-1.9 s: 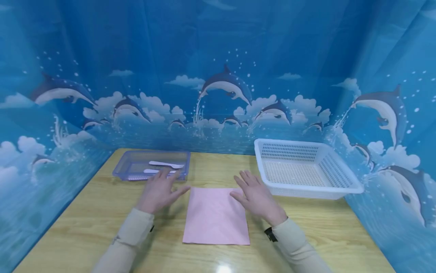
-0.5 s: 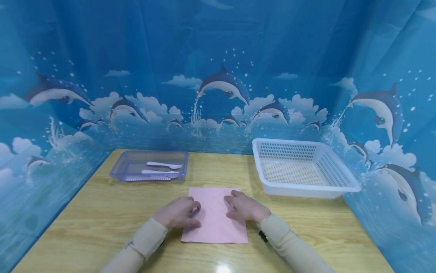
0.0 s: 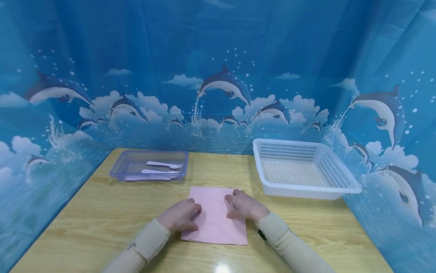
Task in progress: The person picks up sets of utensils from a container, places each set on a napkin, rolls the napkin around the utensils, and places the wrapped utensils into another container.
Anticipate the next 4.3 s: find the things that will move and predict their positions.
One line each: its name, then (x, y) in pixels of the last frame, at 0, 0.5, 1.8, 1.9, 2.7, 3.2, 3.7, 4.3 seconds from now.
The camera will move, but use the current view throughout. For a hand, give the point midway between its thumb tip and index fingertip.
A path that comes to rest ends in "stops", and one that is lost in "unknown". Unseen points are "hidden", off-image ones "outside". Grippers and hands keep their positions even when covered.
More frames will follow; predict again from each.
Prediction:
left hand: (198, 223) (190, 216) (195, 211) (196, 210) (200, 211) (189, 196) (173, 186) (161, 173)
right hand: (226, 209) (227, 209) (231, 212) (230, 212) (233, 210) (225, 204) (204, 195) (184, 176)

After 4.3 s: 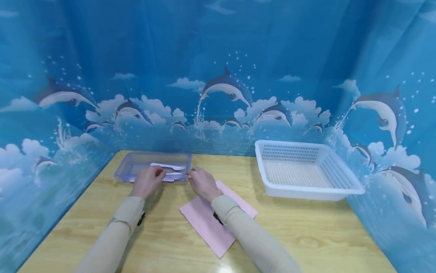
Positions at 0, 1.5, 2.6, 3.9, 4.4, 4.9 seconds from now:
white plastic knife: (166, 180) (169, 180) (148, 170) (172, 173) (186, 175) (195, 178)
left hand: (164, 174) (162, 173) (164, 168) (177, 159) (185, 164) (193, 166)
right hand: (186, 177) (183, 177) (183, 178) (188, 175) (195, 174) (207, 174)

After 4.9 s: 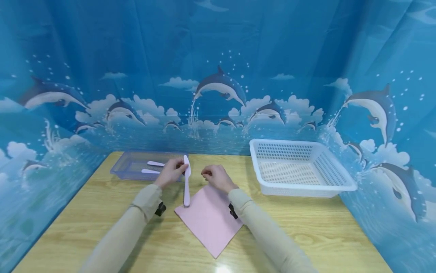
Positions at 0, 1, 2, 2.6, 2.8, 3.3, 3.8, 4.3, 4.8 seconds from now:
white plastic knife: (187, 180) (206, 185) (212, 191) (212, 195) (212, 195) (211, 195) stops
left hand: (188, 166) (207, 173) (212, 180) (211, 184) (213, 185) (213, 187) (211, 188) (205, 184) (191, 171)
right hand: (202, 174) (225, 201) (226, 207) (226, 207) (226, 207) (226, 207) (225, 207) (225, 206) (210, 195)

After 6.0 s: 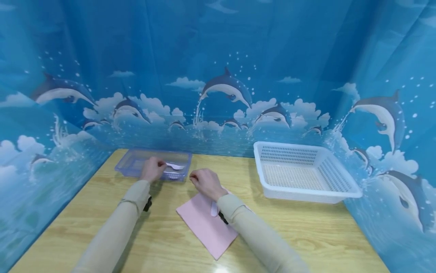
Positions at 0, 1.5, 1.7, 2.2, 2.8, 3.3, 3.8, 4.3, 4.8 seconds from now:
white plastic spoon: (170, 173) (171, 174) (171, 174) (165, 168) (167, 161) (170, 162) (187, 166) (197, 173) (202, 188)
left hand: (165, 166) (162, 173) (163, 172) (165, 163) (170, 158) (177, 163) (190, 165) (201, 170) (205, 174)
right hand: (189, 178) (183, 176) (183, 176) (183, 178) (183, 176) (195, 182) (208, 187) (225, 192) (228, 198)

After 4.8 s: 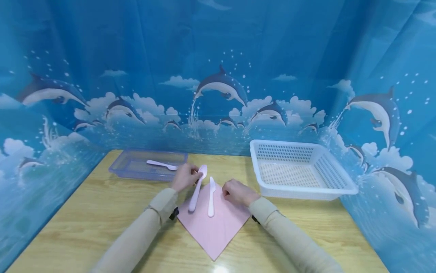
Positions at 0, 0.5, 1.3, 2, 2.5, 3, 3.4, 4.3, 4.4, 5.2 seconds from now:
white plastic spoon: (198, 189) (203, 196) (200, 197) (198, 199) (199, 199) (198, 199) (200, 186) stops
left hand: (201, 174) (201, 182) (203, 184) (203, 184) (203, 183) (202, 183) (196, 176) (176, 163) (173, 162) (160, 168)
right hand: (225, 198) (225, 197) (225, 197) (226, 198) (226, 197) (226, 198) (223, 195) (195, 183) (192, 182) (177, 178)

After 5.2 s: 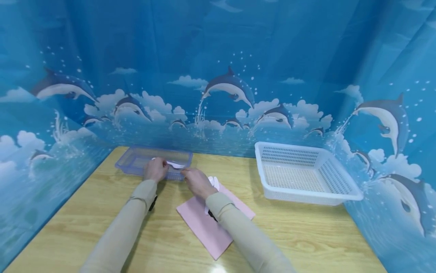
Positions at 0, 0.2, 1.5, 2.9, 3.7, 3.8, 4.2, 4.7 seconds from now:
white plastic fork: (170, 164) (171, 164) (157, 162) (173, 148) (189, 147) (192, 149) (207, 163) (217, 176)
left hand: (166, 166) (166, 167) (166, 171) (170, 147) (186, 141) (188, 142) (202, 154) (215, 166)
right hand: (182, 176) (181, 177) (183, 178) (185, 172) (204, 178) (207, 180) (219, 191) (233, 203)

